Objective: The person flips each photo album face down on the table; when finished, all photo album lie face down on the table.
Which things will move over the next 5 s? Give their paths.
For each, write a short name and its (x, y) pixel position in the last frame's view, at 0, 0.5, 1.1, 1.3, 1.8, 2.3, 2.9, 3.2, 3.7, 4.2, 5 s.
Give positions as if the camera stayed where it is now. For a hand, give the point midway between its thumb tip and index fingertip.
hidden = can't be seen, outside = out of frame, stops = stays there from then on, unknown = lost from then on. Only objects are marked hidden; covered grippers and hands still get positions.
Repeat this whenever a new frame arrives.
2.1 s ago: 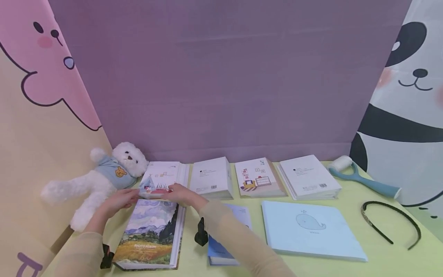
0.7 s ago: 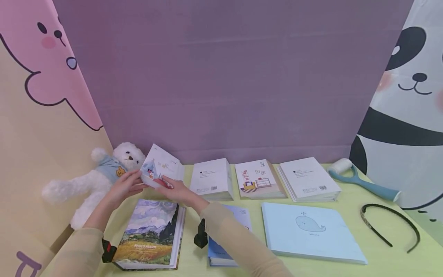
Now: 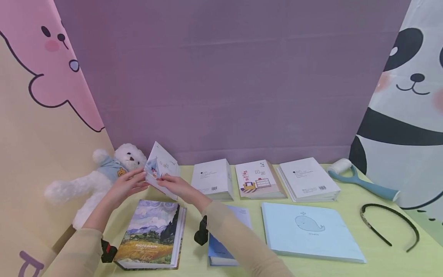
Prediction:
white illustrated album with blue spine: (163, 169) (165, 168) (169, 169) (172, 170) (182, 171) (184, 173) (175, 178) (168, 179) (165, 184) stops
left hand: (156, 170) (164, 168) (170, 169) (175, 170) (184, 173) (184, 183) (172, 189) (167, 190) (161, 189) stops
right hand: (169, 177) (170, 167) (182, 165) (185, 165) (195, 164) (200, 171) (195, 180) (190, 180) (184, 186) stops

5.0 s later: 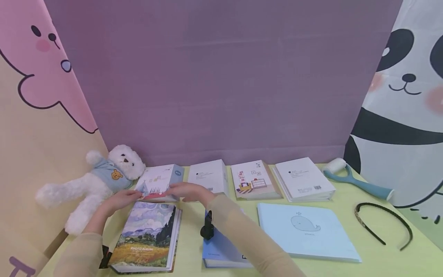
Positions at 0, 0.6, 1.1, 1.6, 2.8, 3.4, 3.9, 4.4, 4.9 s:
left hand: (153, 191) (158, 179) (174, 180) (210, 192) (274, 219) (275, 225) (277, 228) (275, 227) (272, 217)
right hand: (177, 187) (188, 179) (215, 184) (248, 196) (289, 230) (292, 236) (299, 240) (293, 242) (284, 234)

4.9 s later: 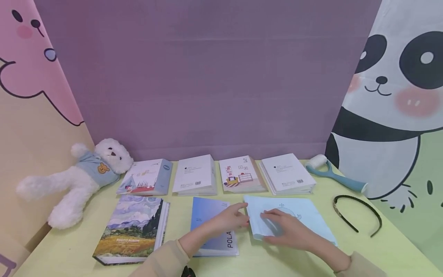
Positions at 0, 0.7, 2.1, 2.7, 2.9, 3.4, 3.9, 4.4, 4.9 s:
wide light blue whale album: (289, 220) (288, 216) (278, 209) (277, 200) (277, 188) (282, 193) (286, 204) (286, 212) (286, 218)
left hand: (257, 208) (258, 204) (263, 191) (271, 197) (271, 195) (274, 207) (273, 220) (270, 223) (268, 225)
right hand: (268, 224) (269, 212) (267, 180) (291, 169) (299, 163) (314, 167) (321, 183) (322, 201) (324, 214)

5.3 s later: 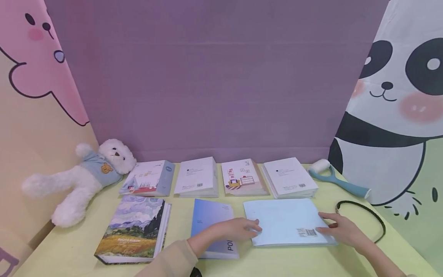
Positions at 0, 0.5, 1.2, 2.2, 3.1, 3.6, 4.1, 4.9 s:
blue gradient Polaroid album: (215, 228) (215, 228) (215, 228) (215, 228) (214, 228) (213, 225) (201, 216) (197, 215)
left hand: (268, 229) (270, 228) (268, 226) (216, 198) (205, 215) (206, 211) (200, 198) (201, 196)
right hand: (323, 218) (324, 215) (319, 214) (251, 203) (231, 220) (231, 219) (217, 213) (213, 201)

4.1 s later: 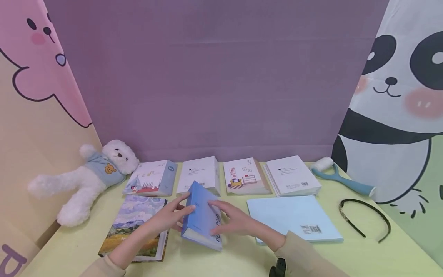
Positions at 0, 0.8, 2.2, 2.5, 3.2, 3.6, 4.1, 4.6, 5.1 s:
blue gradient Polaroid album: (203, 215) (199, 214) (224, 218) (220, 220) (216, 222) stops
left hand: (202, 197) (203, 195) (214, 216) (209, 215) (206, 218) (205, 217) (206, 217) (205, 214) (183, 201)
right hand: (219, 212) (214, 200) (242, 204) (240, 207) (239, 212) (239, 211) unknown

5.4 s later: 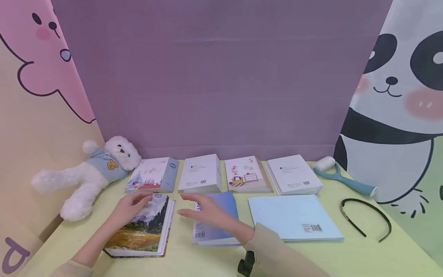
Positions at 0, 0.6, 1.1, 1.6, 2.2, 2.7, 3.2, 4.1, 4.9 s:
landscape painting album: (139, 224) (139, 224) (139, 224) (139, 223) (131, 217) (126, 212) (131, 213) (157, 218) (148, 223)
left hand: (164, 194) (136, 197) (141, 208) (138, 205) (135, 193) (134, 185) (140, 187) (164, 205) (156, 212)
right hand: (190, 200) (165, 211) (157, 220) (155, 223) (147, 216) (144, 208) (151, 200) (178, 201) (174, 215)

